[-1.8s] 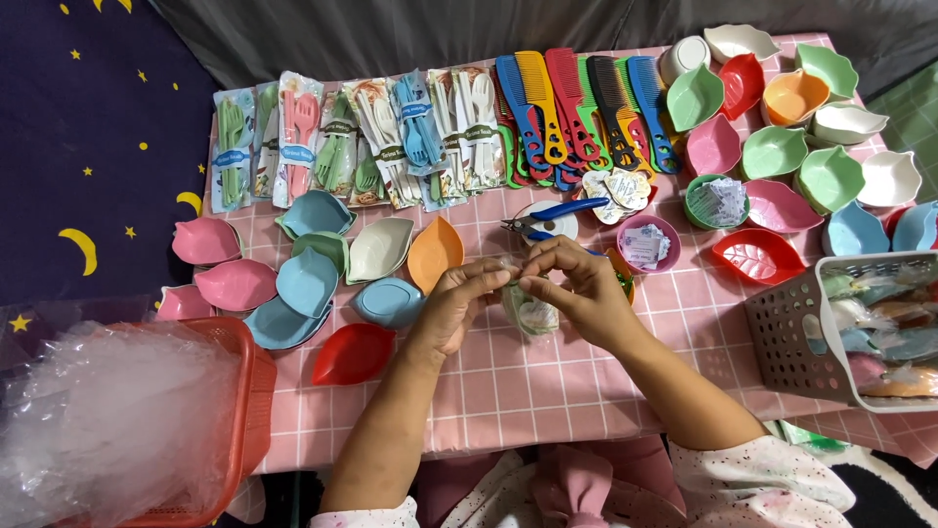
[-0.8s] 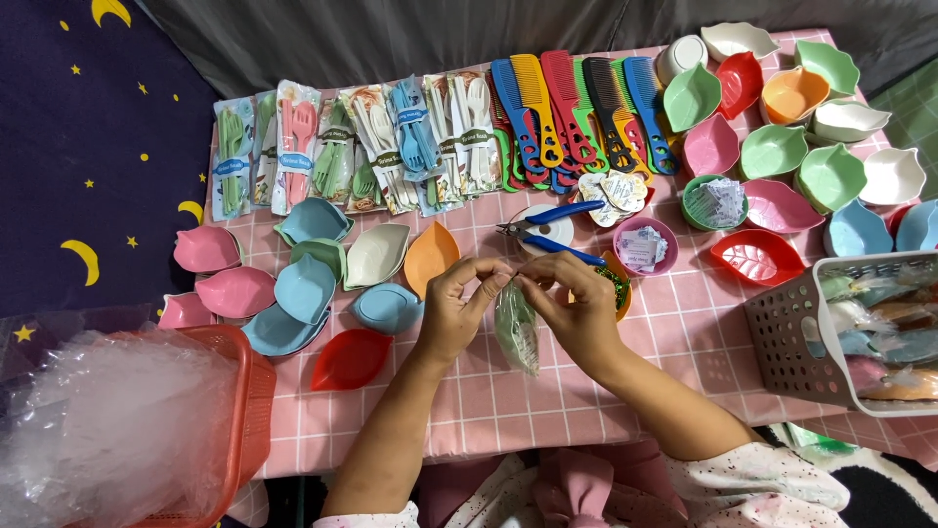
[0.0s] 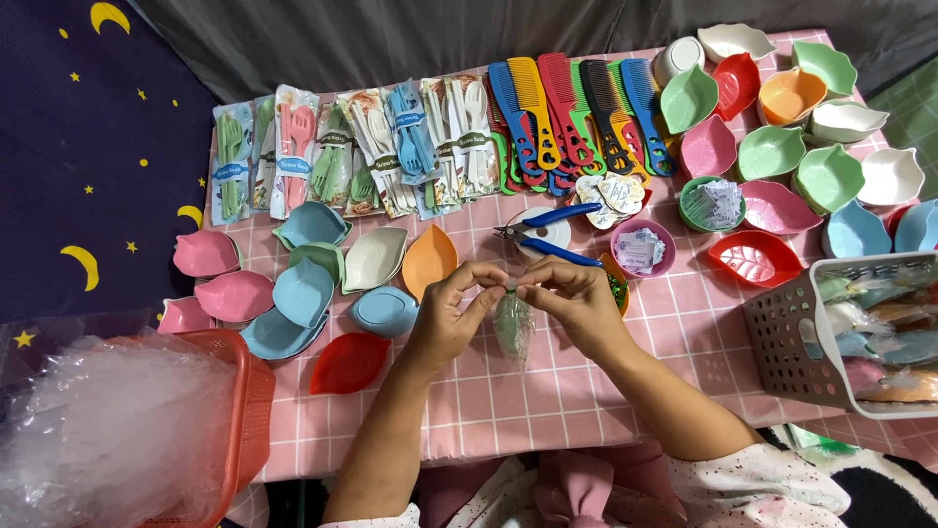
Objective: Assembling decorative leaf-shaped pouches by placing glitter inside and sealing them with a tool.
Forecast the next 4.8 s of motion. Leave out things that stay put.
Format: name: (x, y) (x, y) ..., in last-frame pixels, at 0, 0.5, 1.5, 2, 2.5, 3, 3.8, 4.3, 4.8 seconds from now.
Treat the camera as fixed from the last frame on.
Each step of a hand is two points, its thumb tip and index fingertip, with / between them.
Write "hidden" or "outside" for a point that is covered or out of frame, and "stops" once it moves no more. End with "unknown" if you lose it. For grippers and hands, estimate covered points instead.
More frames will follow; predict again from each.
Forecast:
green leaf dish in clear plastic bag with heart tag: (513, 324) (498, 322) (515, 318) (510, 320) (519, 326) (514, 326) (497, 299) (494, 284) (482, 295)
left hand: (504, 289)/(509, 281) (500, 281)/(502, 281) (505, 277)/(509, 264) (504, 275)/(511, 273) (520, 286)/(530, 288) (520, 297)/(527, 288) (484, 268)/(488, 256) (467, 257)/(477, 252) (458, 255)/(455, 256)
right hand: (515, 294)/(514, 285) (508, 301)/(505, 296) (518, 280)/(515, 276) (509, 286)/(510, 283) (510, 285)/(511, 282) (507, 280)/(512, 280) (494, 250)/(499, 254) (475, 273)/(476, 255) (473, 270)/(471, 269)

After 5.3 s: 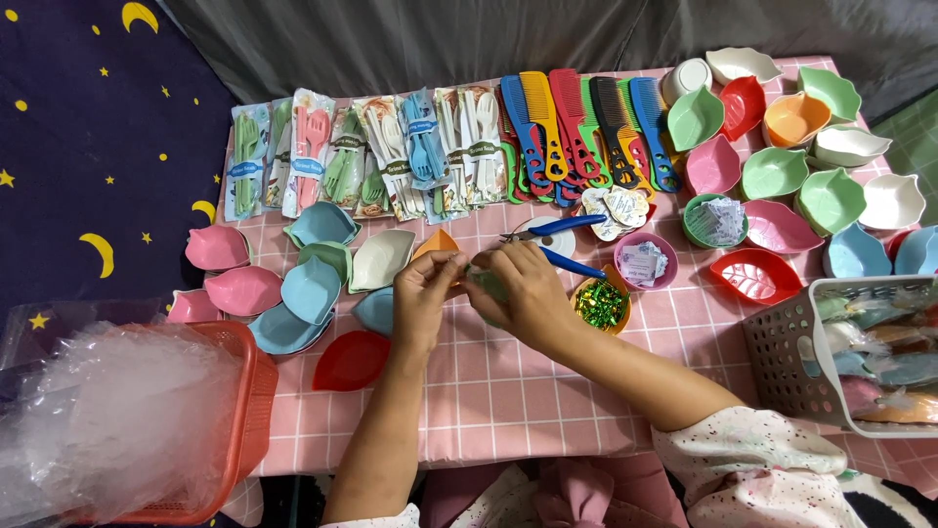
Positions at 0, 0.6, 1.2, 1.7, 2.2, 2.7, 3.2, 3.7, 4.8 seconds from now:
green leaf dish in clear plastic bag with heart tag: (488, 287) (495, 288) (494, 310) (501, 310) (497, 293) (494, 294) (499, 297) (501, 296) (494, 300)
left hand: (463, 256)/(466, 256) (473, 260)/(476, 268) (482, 264)/(457, 240) (494, 274)/(471, 244) (495, 266)/(493, 259) (493, 266)/(491, 257) (495, 269)/(487, 262) (491, 265)/(490, 261) (473, 257)/(480, 250)
right hand: (467, 281)/(476, 268) (479, 271)/(487, 276) (483, 262)/(478, 246) (489, 263)/(489, 264) (504, 246)/(501, 250) (497, 256)/(491, 246) (492, 258)/(493, 254) (489, 258)/(488, 255) (492, 269)/(488, 263)

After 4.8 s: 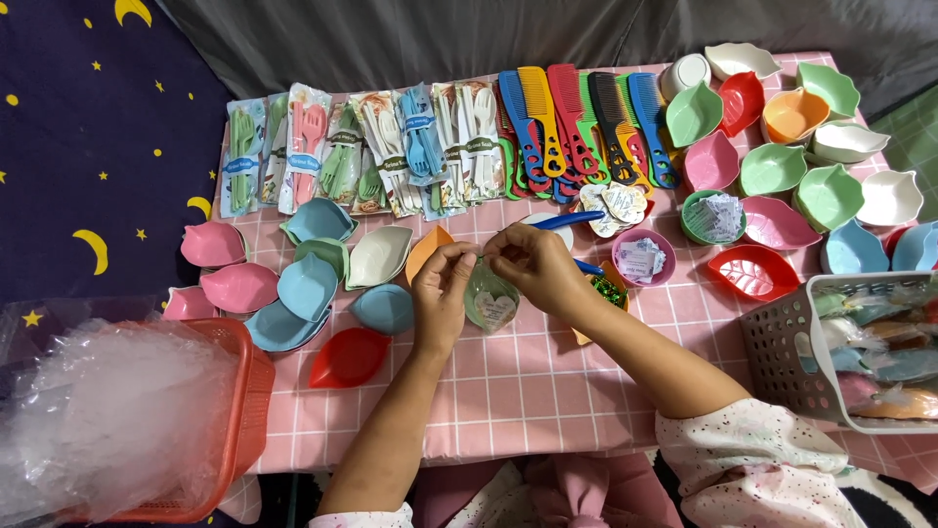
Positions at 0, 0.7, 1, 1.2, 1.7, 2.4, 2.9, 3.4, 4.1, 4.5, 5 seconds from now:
left hand: (470, 254)/(477, 247) (473, 253)/(477, 249) (468, 251)/(476, 249) (473, 250)/(481, 246) (497, 271)/(477, 246) (487, 261)/(480, 249) (487, 266)/(480, 251) (462, 252)/(465, 242) (467, 254)/(475, 245) (484, 259)/(460, 232) (489, 262)/(490, 257)
right hand: (488, 266)/(485, 261) (484, 266)/(482, 262) (483, 267)/(481, 259) (480, 251)/(471, 243) (485, 254)/(482, 251) (489, 247)/(485, 247) (484, 253)/(480, 253) (482, 264)/(479, 258) (482, 267)/(479, 260) (480, 260)/(475, 257) (488, 252)/(481, 247)

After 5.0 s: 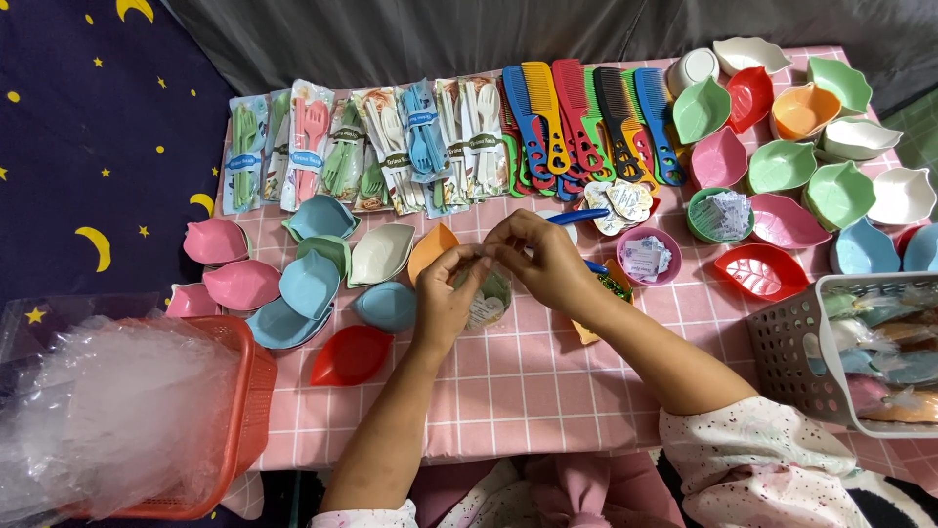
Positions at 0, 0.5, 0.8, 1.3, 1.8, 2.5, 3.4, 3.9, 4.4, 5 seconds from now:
green leaf dish in clear plastic bag with heart tag: (488, 296) (494, 289) (495, 287) (499, 282) (497, 281) (496, 301) (480, 283) (470, 281) (475, 282) (483, 288)
left hand: (492, 261)/(492, 256) (489, 257)/(478, 238) (489, 260)/(480, 235) (471, 252)/(477, 241) (472, 256)/(480, 245) (467, 257)/(479, 266) (479, 260)/(477, 253) (480, 261)/(475, 259) (486, 262)/(481, 262) (492, 262)/(483, 262)
right hand: (490, 251)/(483, 246) (494, 251)/(487, 246) (492, 249)/(480, 248) (491, 262)/(484, 256) (488, 270)/(485, 257) (484, 268)/(487, 259) (484, 251)/(479, 247) (488, 255)/(480, 252) (484, 257)/(473, 248) (481, 260)/(476, 250)

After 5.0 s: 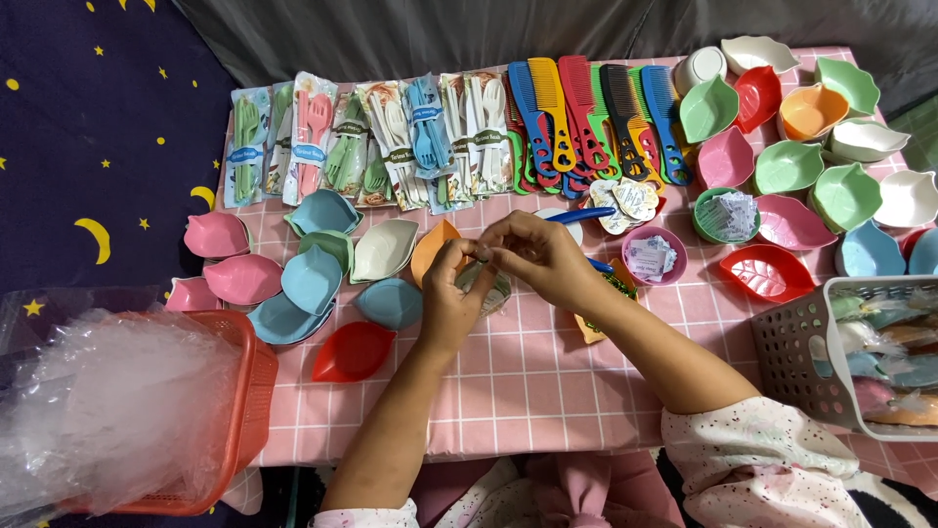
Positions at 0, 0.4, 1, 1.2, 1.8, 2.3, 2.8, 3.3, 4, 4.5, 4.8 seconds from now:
green leaf dish in clear plastic bag with heart tag: (487, 285) (489, 293) (490, 299) (493, 301) (490, 301) (488, 289) (487, 282) (496, 276) (496, 276) (488, 295) (498, 311)
left hand: (496, 259)/(487, 259) (487, 260)/(500, 259) (482, 258)/(487, 256) (481, 259)/(491, 257) (489, 264)/(493, 260) (487, 260)/(491, 252) (486, 255)/(481, 239) (476, 252)/(471, 252) (476, 251)/(478, 256) (471, 248)/(479, 241) (479, 257)/(453, 228)

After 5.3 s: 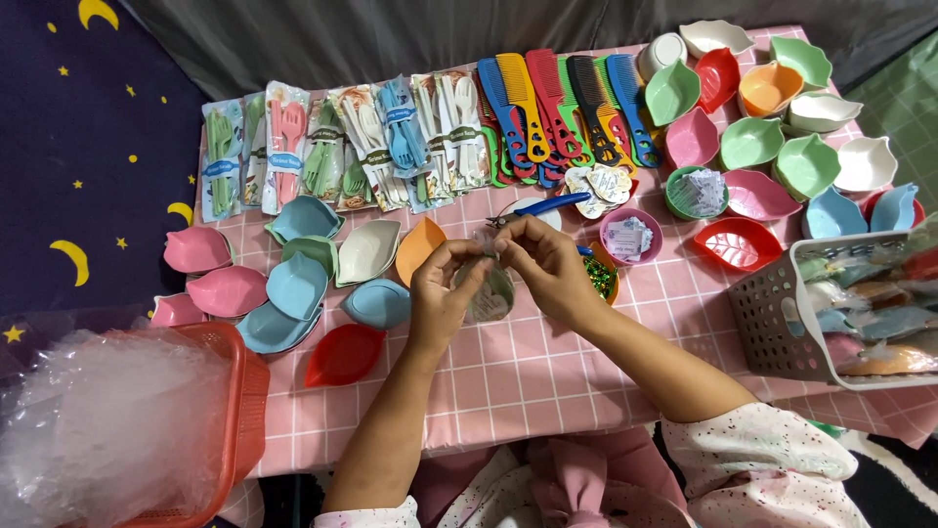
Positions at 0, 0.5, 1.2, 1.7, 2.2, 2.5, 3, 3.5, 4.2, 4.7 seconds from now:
green leaf dish in clear plastic bag with heart tag: (488, 289) (490, 293) (496, 306) (493, 279) (489, 276) (500, 269) (501, 286) (502, 294) stops
left hand: (492, 262)/(483, 250) (494, 260)/(485, 254) (499, 268)/(495, 259) (496, 271)/(487, 260) (506, 298)/(507, 301) (508, 281)/(504, 277) (508, 273)/(498, 269) (491, 265)/(499, 265) stops
right hand: (495, 244)/(491, 244) (495, 249)/(490, 244) (492, 254)/(489, 251) (498, 269)/(496, 265) (519, 290)/(505, 281) (523, 278)/(509, 273) (511, 273)/(509, 266) (500, 275)/(498, 268) (489, 279)/(496, 268) (490, 277)/(494, 271)

